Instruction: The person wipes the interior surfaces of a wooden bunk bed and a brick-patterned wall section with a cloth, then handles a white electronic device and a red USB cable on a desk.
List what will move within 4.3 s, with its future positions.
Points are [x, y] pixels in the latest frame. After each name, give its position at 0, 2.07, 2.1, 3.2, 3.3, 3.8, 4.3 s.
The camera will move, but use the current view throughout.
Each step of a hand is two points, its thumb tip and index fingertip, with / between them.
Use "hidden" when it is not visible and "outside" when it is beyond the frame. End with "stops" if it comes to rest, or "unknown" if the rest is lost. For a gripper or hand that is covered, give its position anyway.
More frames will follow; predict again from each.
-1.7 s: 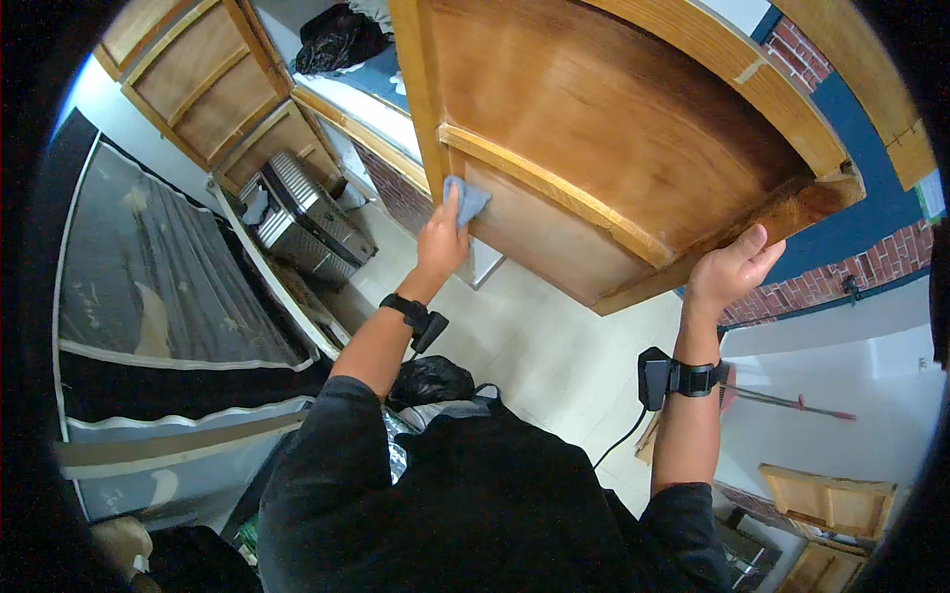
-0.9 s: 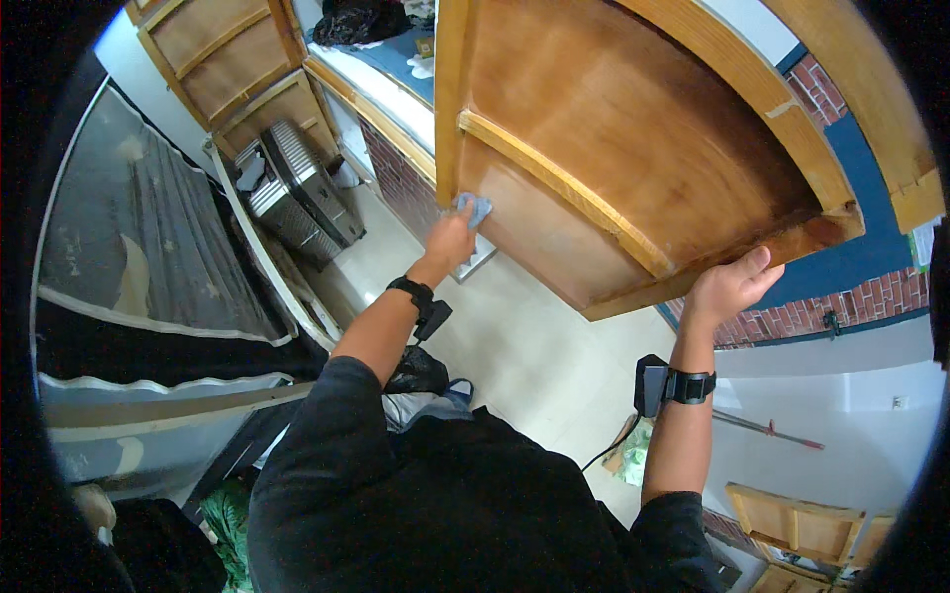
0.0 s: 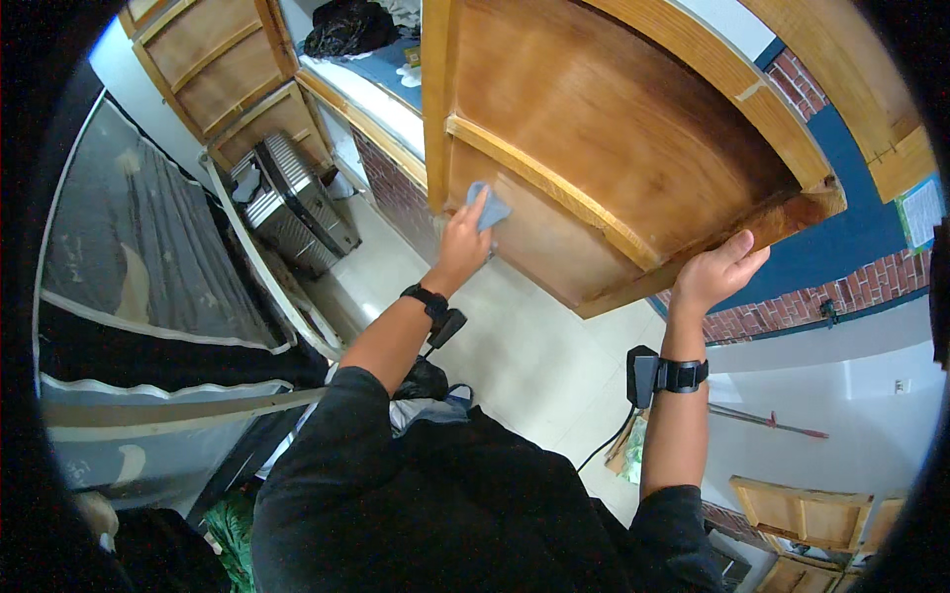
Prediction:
blue-gray cloth: [488, 205] [509, 248] [514, 246] [485, 267] [484, 270] [493, 291] [454, 218]
left hand: [486, 222]/[487, 186] [502, 266]/[510, 228] [507, 264]/[515, 224] [493, 273]/[482, 250] [491, 266]/[476, 242] [479, 327]/[489, 288] [420, 193]/[411, 171]
right hand: [751, 230]/[756, 218] [746, 224]/[751, 214] [745, 222]/[751, 213] [545, 304]/[569, 279] [508, 297]/[525, 280] [493, 268]/[491, 269] [453, 224]/[468, 211]

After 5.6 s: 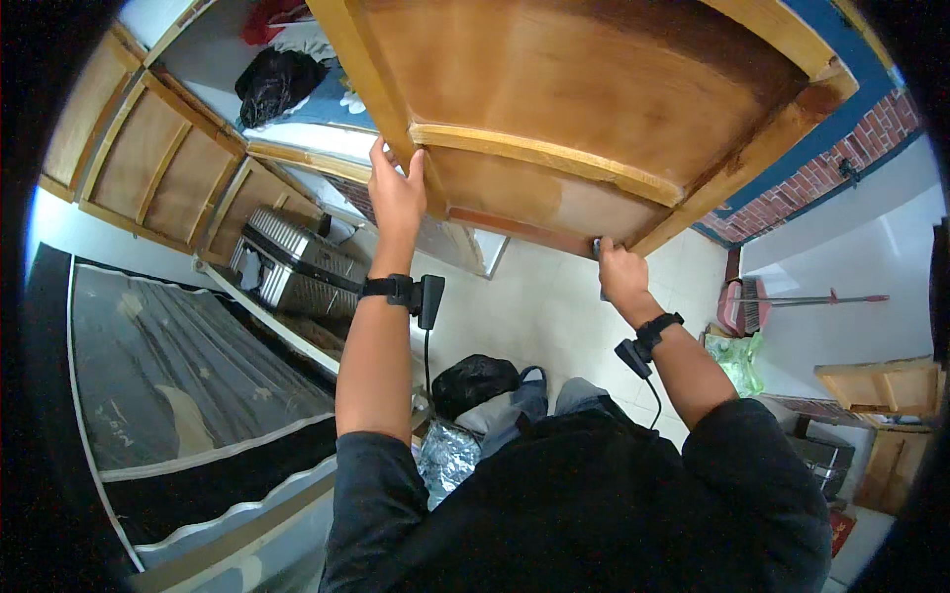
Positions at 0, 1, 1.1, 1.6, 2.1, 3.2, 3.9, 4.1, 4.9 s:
blue-gray cloth: [598, 249] [540, 237] [558, 244] [540, 231] [520, 224] [568, 233] [587, 236] [601, 220] [597, 240]
wooden cabinet door: [561, 101] [552, 97] [554, 99] [556, 97] [560, 95] [540, 97] [536, 101] [538, 98] [548, 102]
left hand: [422, 150]/[387, 131] [418, 145]/[385, 130] [420, 148]/[385, 133] [419, 148]/[384, 133] [421, 146]/[388, 131] [415, 149]/[381, 135] [411, 153]/[380, 139] [416, 146]/[383, 130] [594, 232]/[587, 210]
right hand: [610, 254]/[611, 246] [540, 229]/[558, 224] [559, 235]/[576, 236] [542, 219]/[557, 221] [518, 216]/[536, 217] [575, 205]/[580, 216] [600, 210]/[594, 216] [616, 199]/[605, 203] [660, 246]/[680, 230]

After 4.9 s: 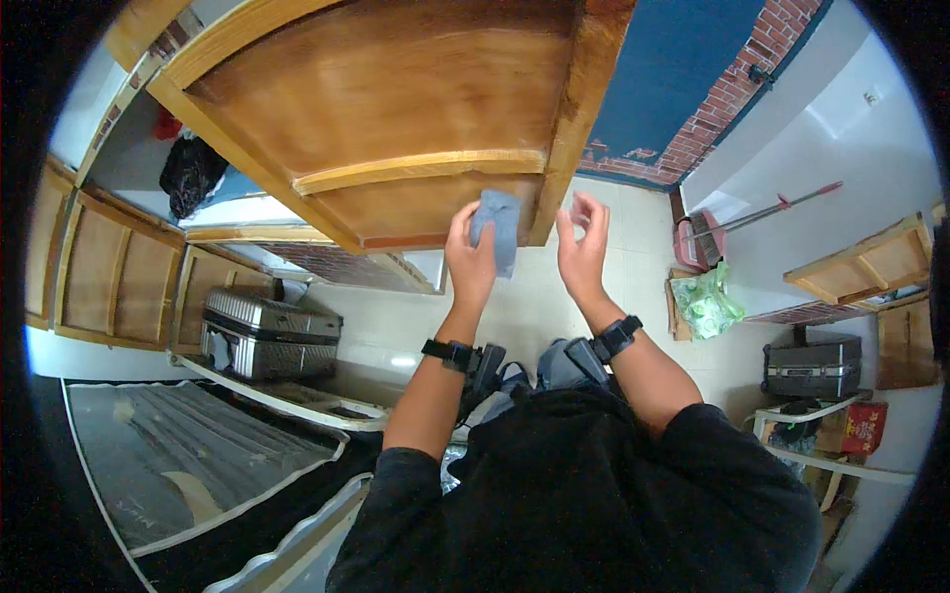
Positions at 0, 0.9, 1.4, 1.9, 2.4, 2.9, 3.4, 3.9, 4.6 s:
blue-gray cloth: [499, 227] [520, 219] [532, 224] [534, 188] [515, 235] [518, 247] [524, 294] [554, 193] [538, 250]
left hand: [493, 220]/[481, 202] [514, 219]/[514, 200] [529, 224]/[519, 204] [530, 199]/[519, 165] [516, 255]/[505, 219] [520, 252]/[511, 243] [527, 302]/[509, 282] [498, 272]/[499, 257] [443, 202]/[451, 151]
right hand: [561, 211]/[578, 189] [563, 157]/[574, 128] [558, 153]/[563, 128] [561, 157]/[563, 134] [555, 158]/[567, 130] [551, 163]/[558, 136] [519, 284]/[516, 266] [556, 187]/[567, 156] [546, 245]/[543, 228]

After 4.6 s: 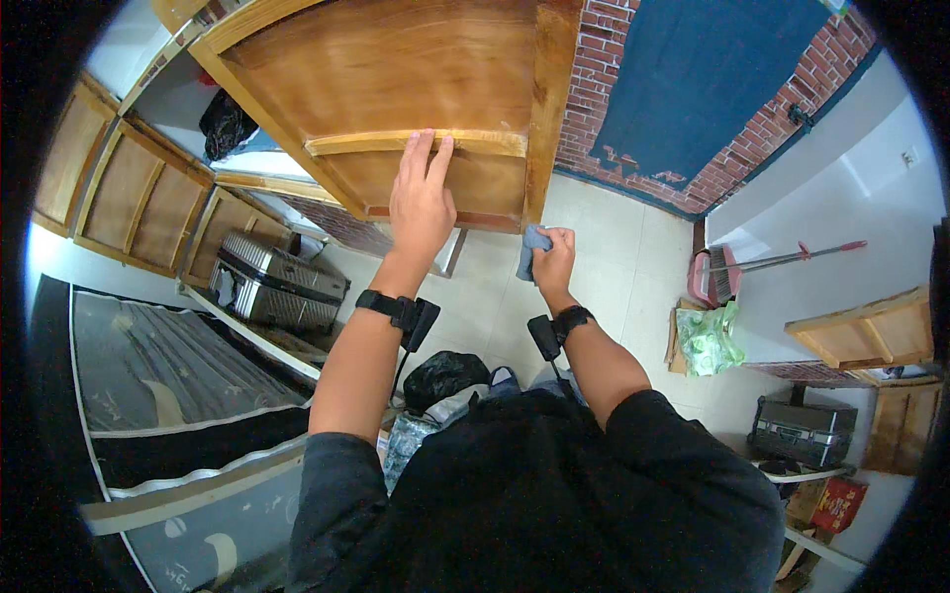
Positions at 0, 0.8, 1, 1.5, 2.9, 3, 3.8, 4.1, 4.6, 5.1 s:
blue-gray cloth: [531, 248] [531, 255] [533, 282] [520, 229] [539, 228] [538, 241] [523, 275] [528, 256] [478, 280] [384, 245]
wooden cabinet door: [411, 98] [405, 102] [408, 100] [411, 101] [406, 96] [405, 94] [414, 92] [405, 104] [425, 99] [436, 103]
left hand: [436, 183]/[447, 137] [432, 186]/[442, 142] [433, 186]/[445, 141] [432, 190]/[447, 140] [434, 197]/[445, 140] [435, 195]/[445, 138] [438, 196]/[446, 139] [433, 205]/[439, 146] [448, 252]/[467, 250] [376, 228]/[376, 232]
right hand: [541, 244]/[539, 227] [540, 253]/[537, 233] [538, 265]/[531, 266] [527, 218]/[522, 210] [547, 199]/[554, 189] [547, 212]/[550, 204] [521, 258]/[523, 255] [536, 243]/[534, 237] [502, 252]/[498, 234] [544, 167]/[575, 139]

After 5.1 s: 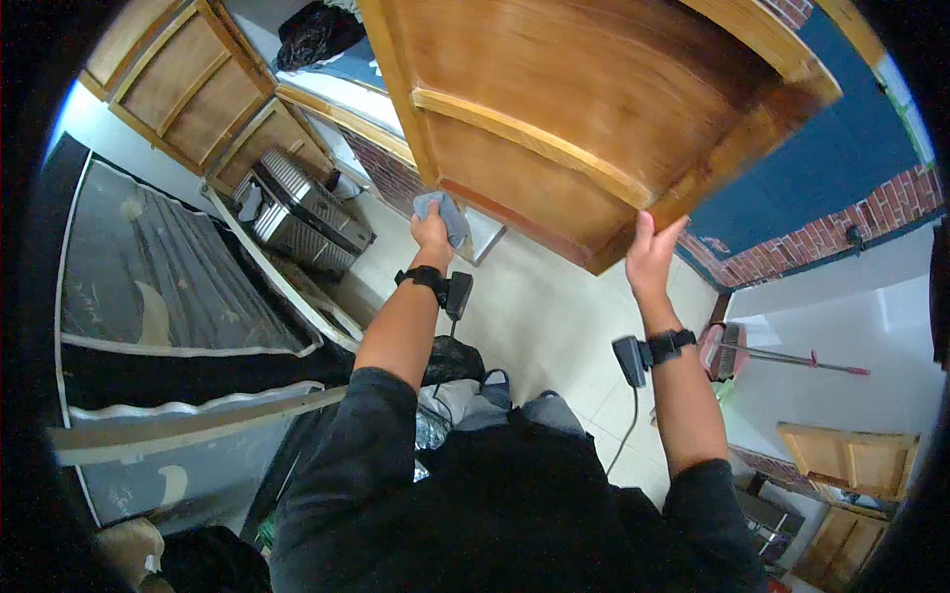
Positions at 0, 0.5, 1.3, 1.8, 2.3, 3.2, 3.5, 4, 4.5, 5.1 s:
blue-gray cloth: [442, 215] [488, 207] [564, 248] [580, 271] [524, 222] [591, 261] [506, 211] [558, 237] [566, 258] [590, 275]
wooden cabinet door: [561, 99] [570, 100] [566, 93] [560, 92] [575, 105] [568, 92] [576, 97] [589, 90] [577, 85] [583, 90]
left hand: [441, 196]/[438, 199] [483, 192]/[468, 191] [570, 248]/[557, 242] [565, 253]/[570, 253] [521, 234]/[516, 217] [586, 248]/[586, 240] [498, 189]/[500, 184] [565, 231]/[559, 228] [563, 247]/[564, 240] [591, 263]/[591, 257]
right hand: [648, 209]/[682, 194] [652, 207]/[689, 192] [643, 198]/[675, 180] [639, 197]/[668, 177] [649, 208]/[684, 193] [643, 199]/[676, 183] [652, 204]/[689, 192] [664, 204]/[699, 196] [655, 198]/[695, 191] [656, 197]/[695, 186]

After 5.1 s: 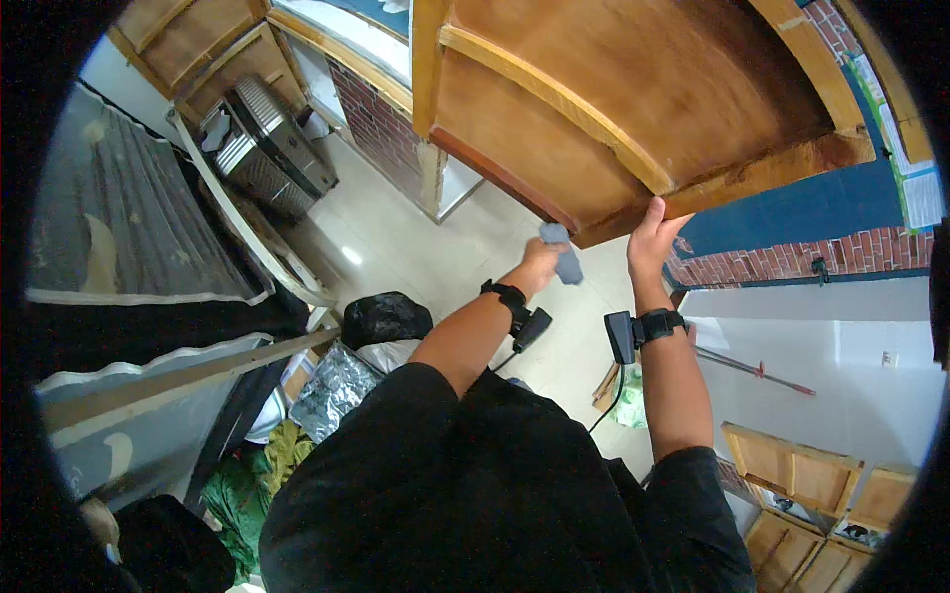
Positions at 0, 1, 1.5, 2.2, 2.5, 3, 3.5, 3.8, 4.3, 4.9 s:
blue-gray cloth: [563, 252] [538, 248] [539, 201] [560, 231] [529, 273] [448, 176] [505, 212] [420, 159] [537, 249] [542, 184]
wooden cabinet door: [606, 71] [598, 76] [600, 83] [602, 83] [597, 76] [598, 78] [599, 84] [590, 82] [562, 67] [535, 53]
left hand: [567, 241]/[566, 235] [526, 230]/[528, 226] [539, 213]/[532, 198] [551, 238]/[554, 220] [531, 257]/[529, 247] [432, 156]/[442, 148] [490, 189]/[497, 185] [425, 140]/[436, 134] [538, 238]/[544, 234] [549, 191]/[543, 168]
right hand: [659, 191]/[693, 189] [651, 195]/[687, 191] [645, 193]/[681, 190] [647, 195]/[679, 196] [647, 198]/[683, 194] [646, 200]/[683, 196] [583, 232]/[608, 227] [581, 236]/[604, 233] [559, 240]/[587, 218] [574, 254]/[572, 244]

